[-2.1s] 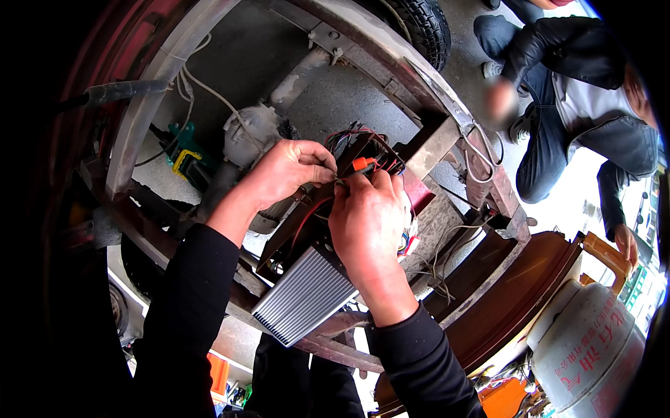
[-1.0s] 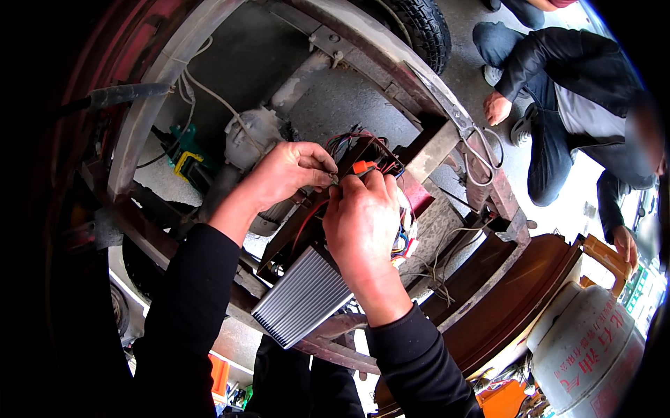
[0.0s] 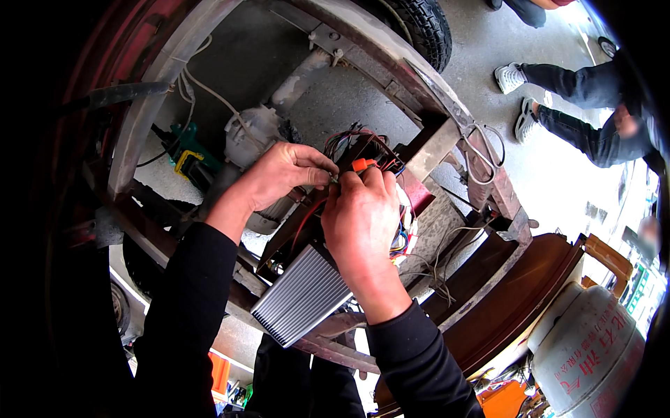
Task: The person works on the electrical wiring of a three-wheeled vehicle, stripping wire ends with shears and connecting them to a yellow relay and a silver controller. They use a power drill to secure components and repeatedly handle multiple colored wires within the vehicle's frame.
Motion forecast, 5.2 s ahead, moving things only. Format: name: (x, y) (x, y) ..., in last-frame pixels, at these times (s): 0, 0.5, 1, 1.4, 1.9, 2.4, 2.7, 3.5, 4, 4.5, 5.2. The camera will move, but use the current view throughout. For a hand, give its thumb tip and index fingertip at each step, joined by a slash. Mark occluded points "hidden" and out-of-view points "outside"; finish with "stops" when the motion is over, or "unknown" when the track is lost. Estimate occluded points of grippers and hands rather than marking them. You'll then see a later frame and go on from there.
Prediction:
red wire with green connector: (334, 178) (335, 187) hidden hidden hidden hidden hidden hidden (304, 168) stops
left hand: (328, 175)/(333, 172) (329, 176)/(331, 176) (308, 178)/(315, 176) (284, 149)/(289, 147) (281, 130)/(281, 128) (291, 140)/(290, 133) (288, 132)/(286, 128) (278, 155)/(283, 147) (301, 155)/(306, 155) stops
right hand: (338, 194)/(345, 188) (376, 262)/(385, 244) (478, 341)/(484, 333) (472, 337)/(482, 330) (459, 331)/(471, 326) (460, 331)/(471, 327) (459, 331)/(470, 327) (466, 336)/(475, 332) (478, 336)/(482, 335) stops

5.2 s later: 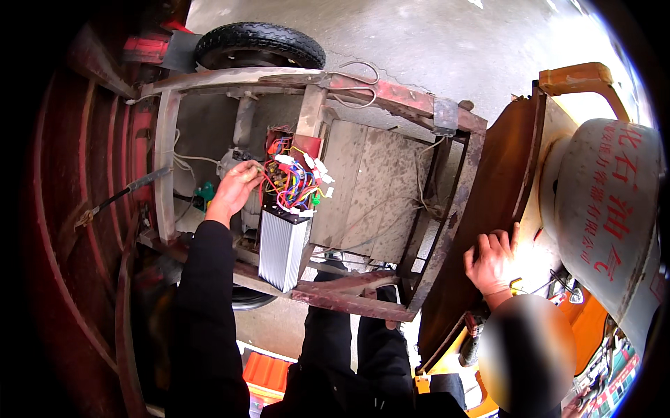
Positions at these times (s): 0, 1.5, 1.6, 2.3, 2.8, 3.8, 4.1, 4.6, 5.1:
red wire with green connector: (262, 171) hidden hidden (268, 175) (272, 172) (302, 172) (347, 191) (341, 185) (321, 173)
bundle of colored wires: (297, 184) (297, 184) (297, 184) (297, 184) (297, 184) (297, 184) (297, 184) (297, 184) (306, 205)
left hand: (254, 168)/(258, 166) (249, 171)/(254, 166) (254, 173)/(259, 168) (260, 170)/(263, 167) (264, 167)/(268, 166) (265, 164)/(270, 160) (262, 157)/(267, 152) (267, 197)/(265, 194) (293, 222)/(290, 222)
right hand: (476, 246)/(482, 243) (473, 254)/(483, 247) (477, 257)/(487, 248) (479, 251)/(483, 247) (483, 251)/(486, 242) (298, 191)/(306, 184) (332, 195)/(335, 195) (323, 192)/(331, 189) (314, 180)/(322, 172)

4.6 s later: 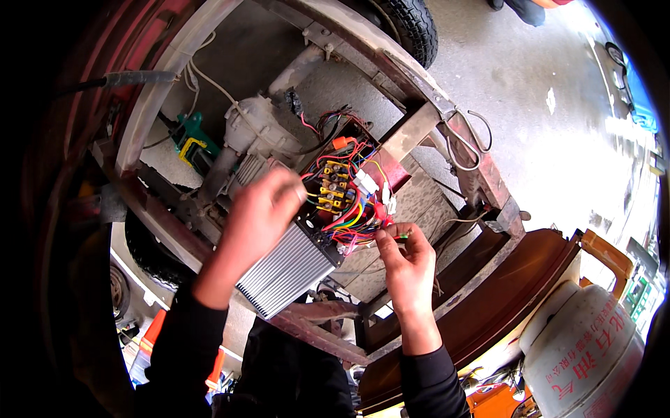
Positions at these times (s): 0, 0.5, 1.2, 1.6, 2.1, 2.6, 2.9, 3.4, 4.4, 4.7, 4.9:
yellow terminal cover: (476, 375) (476, 375) (476, 375) (476, 375) (476, 375) (476, 375) (476, 375) (476, 375) (468, 365) (472, 369) (462, 372)
red wire with green connector: (401, 236) (384, 208) (394, 168) (374, 216) (375, 211) (378, 213) hidden hidden hidden hidden hidden
yellow and black terminal block: (334, 186) (334, 186) (329, 196) (328, 197) (327, 203) (324, 202) (319, 199) (274, 170) (333, 206) stops
bundle of colored wires: (359, 218) (351, 240) (358, 226) (348, 231) (345, 236) (339, 236) (335, 234) (348, 234) stops
left hand: (300, 198)/(294, 188) (323, 251)/(319, 248) (301, 194)/(315, 170) (315, 199)/(315, 180) (307, 202)/(306, 186) (306, 202)/(305, 187) (304, 197)/(300, 179) (267, 173)/(274, 148) (387, 333)/(394, 325) (475, 367)/(480, 361) (470, 370)/(470, 367)
right hand: (377, 234)/(384, 232) (371, 212)/(384, 207) (391, 168)/(400, 163) (354, 218)/(376, 216) (355, 221)/(364, 230) (354, 218)/(371, 224) (351, 218)/(368, 221) (406, 338)/(417, 327) (465, 370)/(472, 367) (466, 369)/(472, 364) (480, 375)/(480, 372)

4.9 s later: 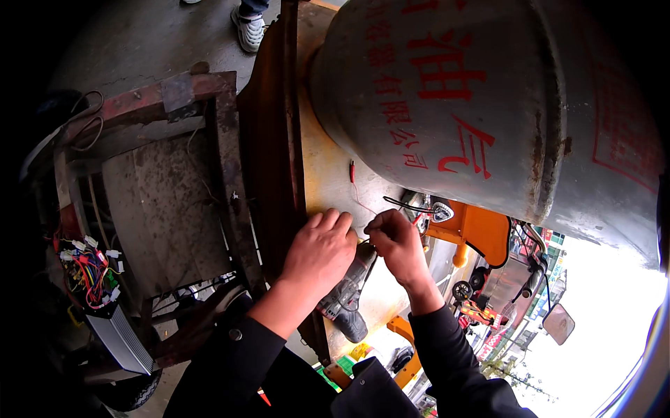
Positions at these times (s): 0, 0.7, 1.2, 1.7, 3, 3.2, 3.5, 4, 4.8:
yellow terminal cover: (314, 265) (184, 365) (69, 300) (65, 251) (72, 276) (72, 275) (74, 274) stops
yellow and black terminal block: (75, 277) (75, 277) (85, 250) (93, 260) hidden hidden hidden hidden hidden
left hand: (344, 245)/(343, 240) (197, 374)/(188, 341) (68, 269)/(69, 258) (77, 279)/(73, 259) (78, 277)/(71, 248) (75, 272)/(71, 247) (72, 269)/(73, 249) (68, 262)/(72, 247) (70, 258)/(72, 248)
right hand: (374, 233)/(373, 229) (207, 356)/(199, 340) (73, 289)/(78, 277) (68, 237)/(74, 244) (81, 270)/(84, 260) (86, 258)/(83, 255) (88, 263)/(83, 267) (94, 281)/(103, 270) (90, 273)/(90, 274)

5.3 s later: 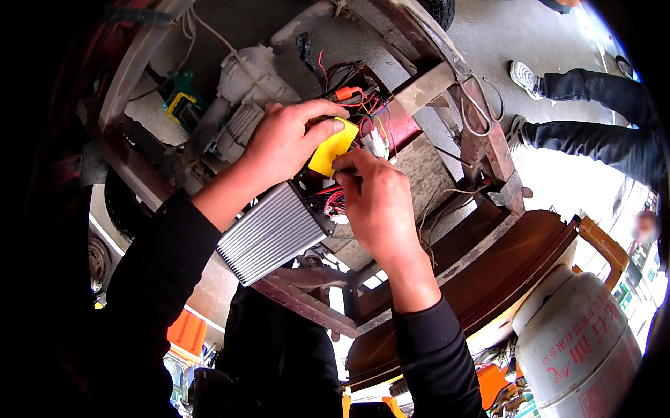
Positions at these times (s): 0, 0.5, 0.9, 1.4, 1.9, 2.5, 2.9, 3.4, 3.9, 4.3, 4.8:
yellow terminal cover: (333, 146) (335, 145) (334, 144) (335, 146) (336, 143) (303, 126) (296, 113) (304, 117) (327, 134) (330, 137) (332, 138)
cordless power drill: hidden hidden hidden hidden hidden (466, 375) (433, 366) (428, 363) (473, 415) (470, 342) (433, 317)
left hand: (337, 125)/(338, 115) (325, 142)/(344, 114) (327, 147)/(349, 119) (323, 141)/(341, 123) (321, 166)/(346, 120) (295, 149)/(318, 104) (289, 137)/(310, 105) (302, 144)/(322, 109) (325, 168)/(335, 118) (320, 163)/(336, 123) (321, 165)/(339, 125)
right hand: (343, 177)/(344, 169) (339, 172)/(346, 166) (338, 173)/(343, 170) (341, 170)/(347, 166) (342, 167)/(351, 160) (390, 318)/(407, 299) (429, 370)/(440, 368) (396, 385)/(422, 380) outside/(473, 417) (429, 396)/(441, 362) (392, 362)/(402, 331)

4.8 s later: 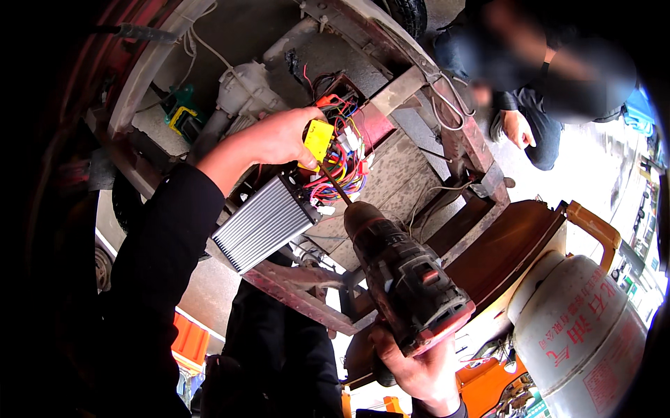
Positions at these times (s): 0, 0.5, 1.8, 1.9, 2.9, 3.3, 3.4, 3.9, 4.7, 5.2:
yellow terminal cover: (318, 141) (317, 143) (314, 146) (315, 146) (316, 146) (315, 146) (315, 146) (316, 145) (316, 149) (302, 148)
cordless power drill: (408, 287) (355, 292) (305, 286) (299, 286) (327, 286) (324, 286) (317, 286) (315, 280) (364, 293) (378, 364)
left hand: (309, 166)/(324, 130) (309, 163)/(326, 130) (305, 162)/(323, 132) (306, 162)/(323, 132) (308, 163)/(324, 134) (308, 164)/(324, 133) (308, 163)/(324, 132) (307, 161)/(321, 132) (309, 160)/(320, 136) (282, 153)/(294, 118)
right hand: (375, 336)/(383, 305) (363, 347)/(388, 280) (347, 333)/(370, 289) (350, 328)/(369, 286) (354, 341)/(384, 302) (359, 327)/(378, 287) (362, 321)/(374, 280) (351, 323)/(379, 295) (368, 313)/(379, 299) (389, 382)/(404, 350)

